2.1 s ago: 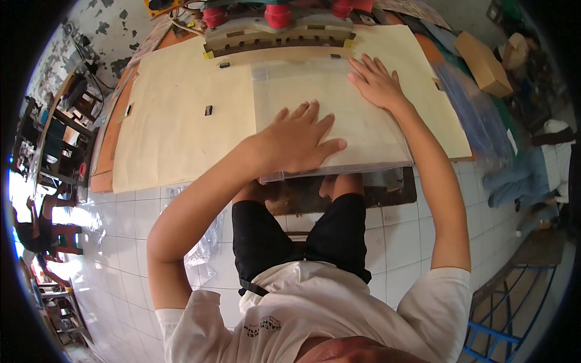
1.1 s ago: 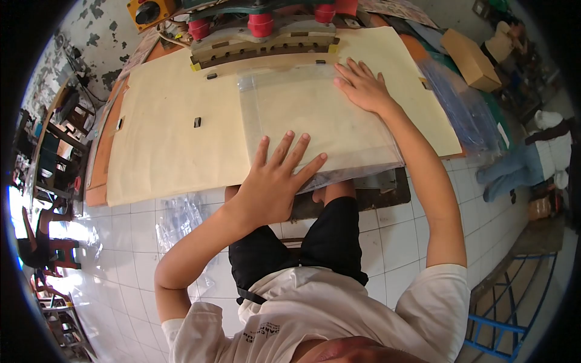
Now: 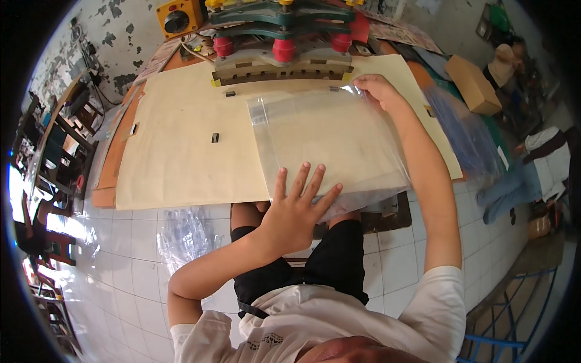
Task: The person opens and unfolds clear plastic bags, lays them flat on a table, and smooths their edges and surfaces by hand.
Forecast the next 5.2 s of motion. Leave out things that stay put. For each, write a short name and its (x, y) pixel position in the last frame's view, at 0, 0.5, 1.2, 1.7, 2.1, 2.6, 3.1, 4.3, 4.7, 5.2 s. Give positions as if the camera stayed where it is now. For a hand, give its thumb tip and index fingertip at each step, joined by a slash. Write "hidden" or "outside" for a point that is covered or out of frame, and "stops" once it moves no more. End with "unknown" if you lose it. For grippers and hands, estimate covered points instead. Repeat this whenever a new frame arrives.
clear plastic bag: (327, 148) (322, 135) (321, 138) (322, 130) (321, 135) (320, 136) (322, 138) (335, 135) (337, 130) (346, 130)
left hand: (309, 219)/(338, 185) (304, 198)/(332, 163) (367, 177)/(376, 148) (365, 183)/(376, 156) (368, 180)/(374, 155) (380, 177)/(392, 152) (382, 181)/(395, 160) (371, 163)/(378, 148) (349, 142)/(350, 142) (331, 120)/(329, 129)
right hand: (353, 82)/(351, 86) (349, 76)/(347, 78) (352, 106)/(353, 90) unknown

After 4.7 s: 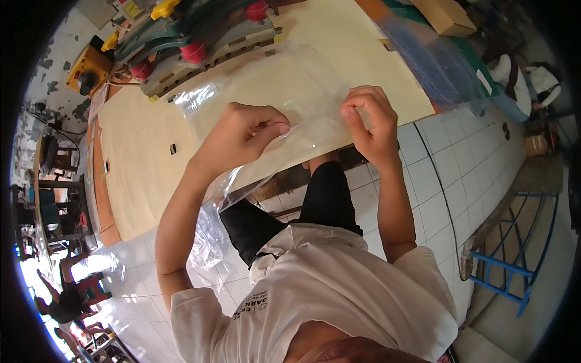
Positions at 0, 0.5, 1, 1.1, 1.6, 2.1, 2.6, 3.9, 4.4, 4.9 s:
clear plastic bag: (265, 120) (259, 138) (262, 135) (261, 134) (296, 137) (288, 154) (260, 159) (279, 155) (272, 158) (252, 159)
left hand: (281, 128)/(283, 125) (244, 130)/(249, 135) (252, 143)/(255, 143) (265, 152)/(267, 150) (233, 135)/(222, 124) (230, 210)/(226, 207) (216, 200)/(198, 200) (252, 112)/(242, 87) (239, 128)/(228, 102) (244, 102)/(248, 102)
right hand: (345, 106)/(350, 106) (322, 89)/(332, 92) (348, 116)/(373, 93) (348, 134)/(361, 118) (380, 124)/(376, 116) (366, 100)/(367, 87) (299, 96)/(306, 58) (299, 88)/(299, 73) (288, 78)/(287, 78) (259, 90)/(257, 85)

